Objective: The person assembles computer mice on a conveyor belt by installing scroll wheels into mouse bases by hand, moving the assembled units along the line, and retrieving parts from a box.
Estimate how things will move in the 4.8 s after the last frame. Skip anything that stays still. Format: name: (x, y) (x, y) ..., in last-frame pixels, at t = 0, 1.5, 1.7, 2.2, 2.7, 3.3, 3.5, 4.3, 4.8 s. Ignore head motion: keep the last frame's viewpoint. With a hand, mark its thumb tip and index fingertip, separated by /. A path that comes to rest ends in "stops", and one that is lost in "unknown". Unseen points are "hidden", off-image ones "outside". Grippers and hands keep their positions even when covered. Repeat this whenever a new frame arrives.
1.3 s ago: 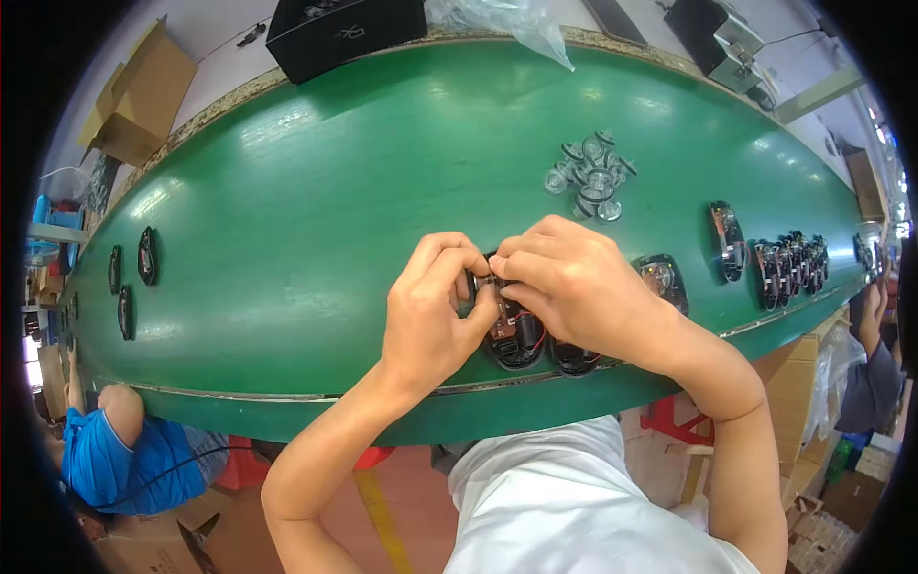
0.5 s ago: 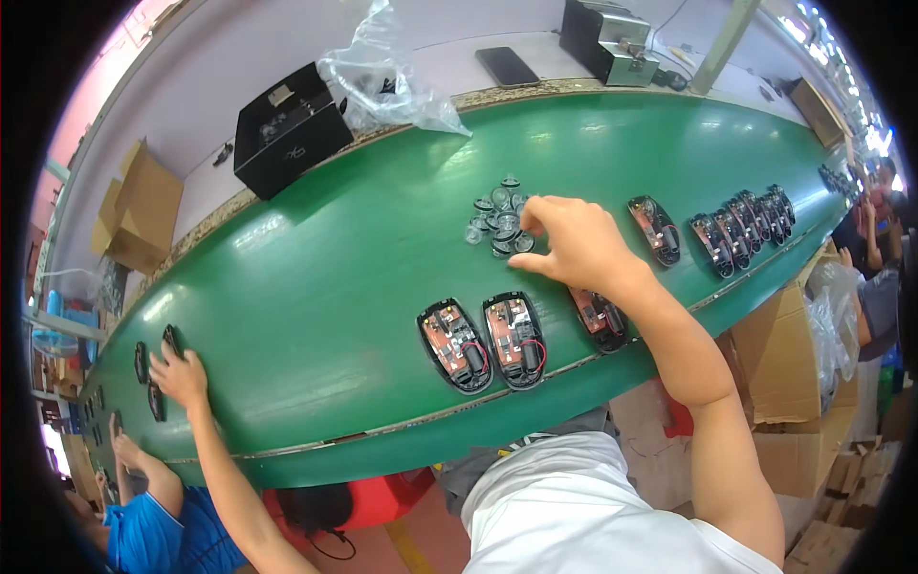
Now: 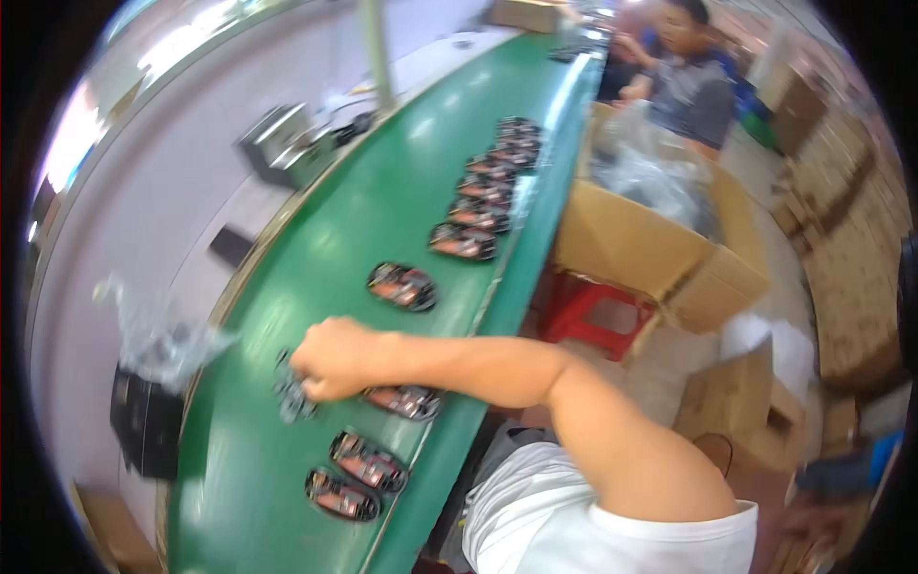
open black mouse base: hidden hidden hidden hidden (305, 519) (318, 515) (314, 511) (329, 502) (329, 502)
left hand: outside (285, 505)/(266, 498) (287, 501)/(270, 495) (294, 511)/(267, 499) (317, 498)/(303, 494) (324, 498)/(309, 495) (319, 498)/(305, 491) outside outside
right hand: (315, 384)/(319, 372) (275, 517)/(267, 509) (280, 514)/(269, 507) (304, 529)/(290, 529) (322, 498)/(299, 489) (329, 490)/(311, 485) (316, 488)/(298, 479) (350, 346)/(347, 333) (352, 322)/(337, 317)

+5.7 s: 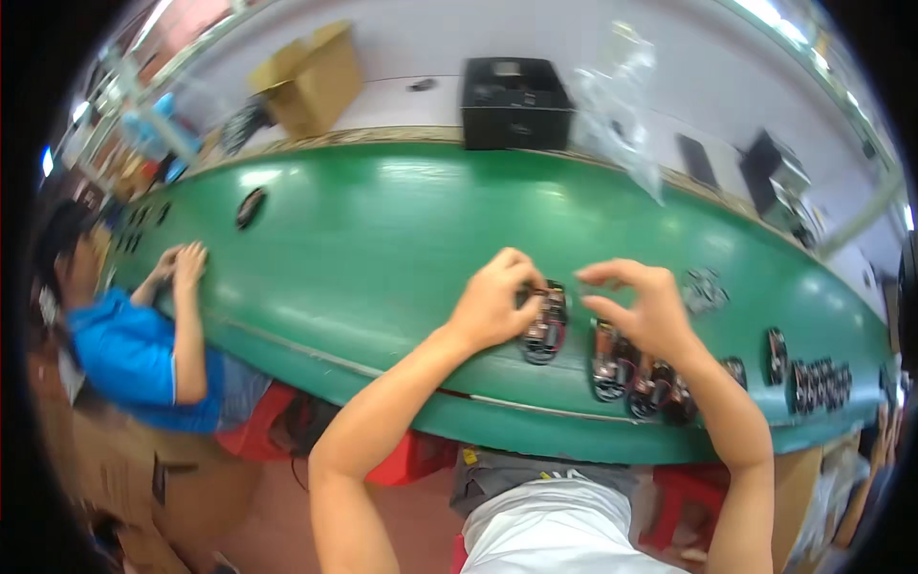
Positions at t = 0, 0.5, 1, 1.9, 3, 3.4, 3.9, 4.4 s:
open black mouse base: (544, 321) (559, 331) (563, 334) (595, 338) stops
open black mouse base: (251, 207) (251, 207) (251, 207) (251, 207) (357, 225) (517, 262) (533, 276) (557, 318)
left hand: (537, 299)/(539, 286) (543, 311)/(541, 295) (540, 312)/(541, 300) (435, 236)/(426, 214) (380, 237)/(366, 222) (522, 251)/(509, 243) (526, 260)/(525, 248) (541, 302)/(537, 287)
right hand: (590, 303)/(588, 275) (556, 318)/(556, 298) (560, 317)/(558, 304) (700, 300)/(702, 281) (730, 328)/(734, 312) (726, 314)/(730, 296) (673, 327)/(677, 302) (566, 314)/(565, 286)

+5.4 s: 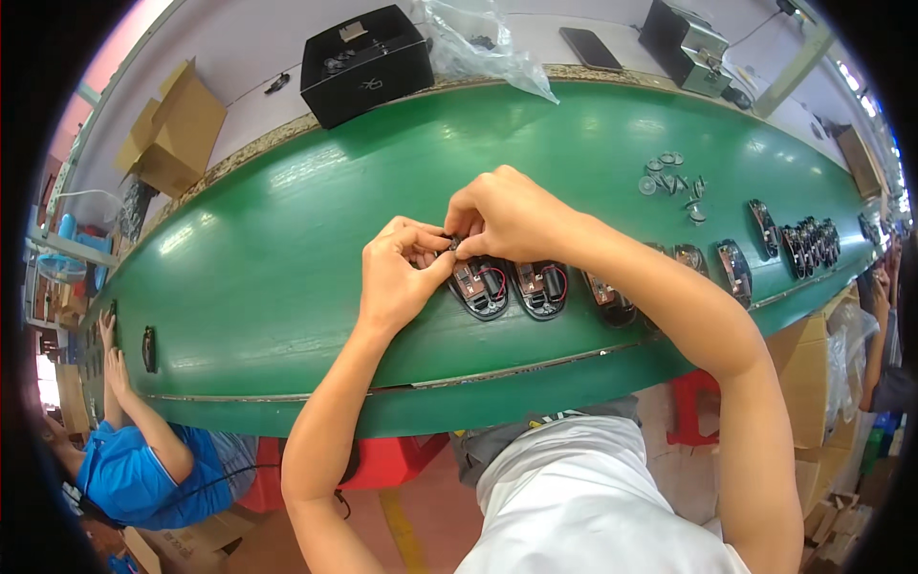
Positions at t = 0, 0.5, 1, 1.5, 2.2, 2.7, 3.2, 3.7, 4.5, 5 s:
open black mouse base: (475, 278) (522, 261) stops
open black mouse base: (149, 349) (149, 349) (149, 349) (201, 312) (401, 302) (450, 292) (448, 274) (456, 295) (461, 300) (478, 294)
clear scroll wheel: hidden hidden hidden hidden (594, 217) (493, 273) (442, 295) (442, 267) (445, 269) hidden
left hand: (449, 254)/(444, 246) (263, 252)/(248, 243) (168, 352)/(142, 354) (220, 316)/(205, 317) (398, 290)/(398, 262) (424, 284)/(421, 260) (434, 312)/(428, 290) (439, 288)/(427, 261) (438, 278)/(429, 265) (444, 273)/(442, 260)
right hand: (463, 251)/(462, 235) (670, 177)/(667, 148) (700, 191)/(696, 169) (700, 189)/(707, 191) (600, 233)/(600, 204) (489, 293)/(501, 257) (438, 316)/(437, 283) (451, 274)/(442, 246) (460, 276)/(452, 258) (461, 280)/(447, 247)

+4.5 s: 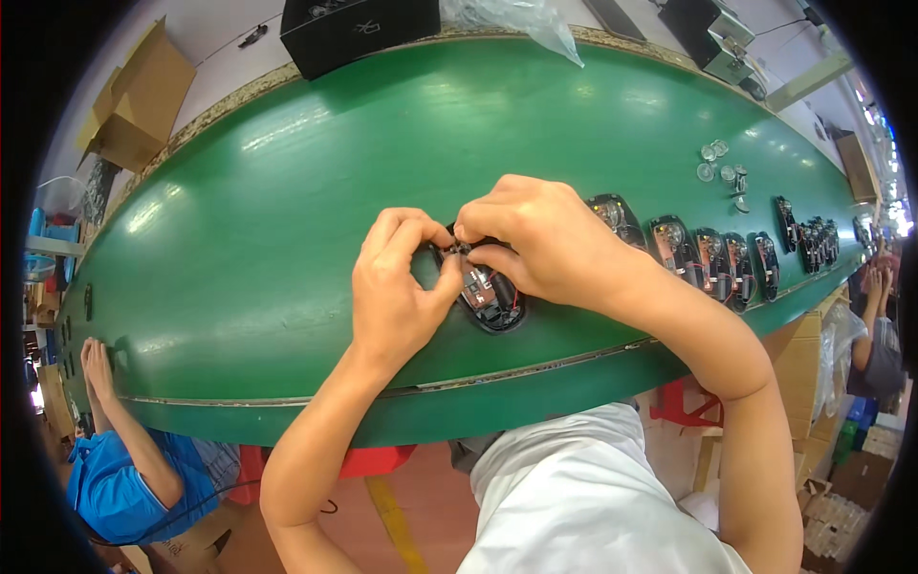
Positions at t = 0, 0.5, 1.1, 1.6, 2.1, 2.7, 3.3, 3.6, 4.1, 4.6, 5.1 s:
open black mouse base: (482, 286) (516, 280) (556, 287) stops
pile of clear scroll wheels: (723, 171) (723, 171) (723, 171) (723, 171) (723, 171) (715, 159) (708, 149) (667, 158) (663, 143) (669, 173) (342, 146)
left hand: (448, 257)/(439, 241) (454, 250)/(453, 234) (436, 260)/(438, 245) (437, 251)/(437, 241) (402, 229)/(402, 224) (495, 327)/(528, 301) outside (645, 533)/(642, 533) (439, 190)/(451, 178) (461, 183)/(469, 176) (287, 157)/(284, 149)
right hand: (478, 255)/(470, 234) (478, 260)/(461, 220) (698, 184)/(708, 166) (660, 213)/(648, 197) (512, 189)/(498, 189) (693, 132)/(696, 103) (687, 158)/(692, 120) (648, 177)/(640, 141) (652, 165)/(637, 145) (666, 195)/(660, 172) (343, 166)/(337, 142)

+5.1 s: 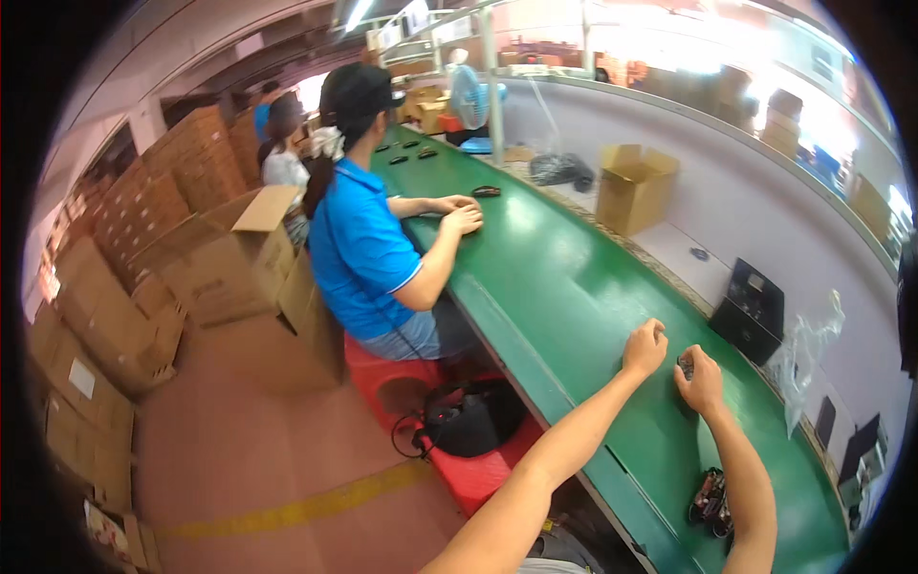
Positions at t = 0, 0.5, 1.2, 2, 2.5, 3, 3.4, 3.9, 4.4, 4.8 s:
open black mouse base: hidden (479, 233) (479, 233) (486, 243) (590, 338) (626, 413) (645, 443) (659, 483) stops
pile of clear scroll wheels: (687, 366) (676, 362) (662, 357) (653, 373) (653, 376) (668, 419) (679, 428) (691, 445) stops
left hand: (662, 337)/(662, 331) (661, 329)/(661, 325) (611, 306)/(610, 296) (493, 252)/(479, 242) (593, 359)/(589, 333) (623, 400)/(633, 387) (640, 427)/(645, 415) (656, 464)/(661, 454) (650, 468)/(658, 458) (655, 462)/(660, 453)
right hand: (675, 373)/(685, 361) (656, 347)/(665, 337) (653, 361)/(662, 352) (646, 373)/(653, 361) (648, 377)/(655, 365) (662, 426)/(663, 409) (668, 434)/(674, 416) (666, 473)/(679, 456) (665, 476)/(670, 467) (666, 467)/(668, 459)

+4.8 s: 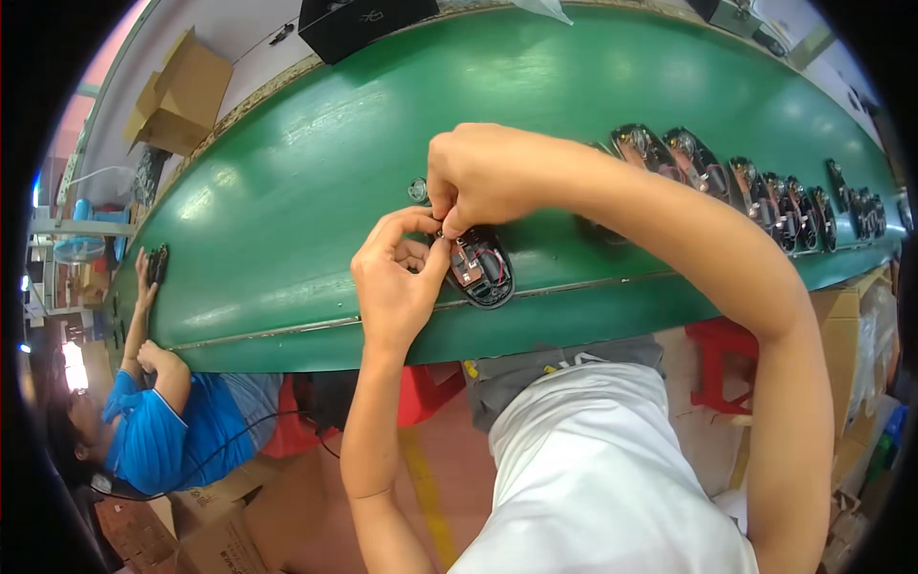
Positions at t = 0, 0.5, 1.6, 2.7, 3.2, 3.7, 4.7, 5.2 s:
open black mouse base: (476, 264) (473, 267) (544, 238) hidden hidden hidden hidden hidden
open black mouse base: hidden hidden hidden (155, 299) (162, 280) (172, 271) (313, 208) (297, 226)
open black mouse base: hidden hidden hidden (146, 300) (146, 300) (160, 277) (301, 195) (305, 183)
pile of clear scroll wheels: (460, 170) (460, 170) (460, 170) (467, 185) (463, 182) (475, 186) (488, 199) (508, 195)
left hand: (442, 240)/(434, 227) (445, 251)/(435, 239) (464, 266)/(467, 238) (329, 174)/(306, 157) (187, 257)/(161, 269) (187, 254)/(178, 260) (358, 147)/(317, 160) (415, 195)/(393, 177)
right hand: (455, 235)/(450, 220) (465, 249)/(449, 224) (525, 288)/(510, 228) (478, 227)/(449, 146) (469, 205)/(436, 174) (477, 207)/(447, 181) (499, 219)/(482, 198) (570, 235)/(555, 217)

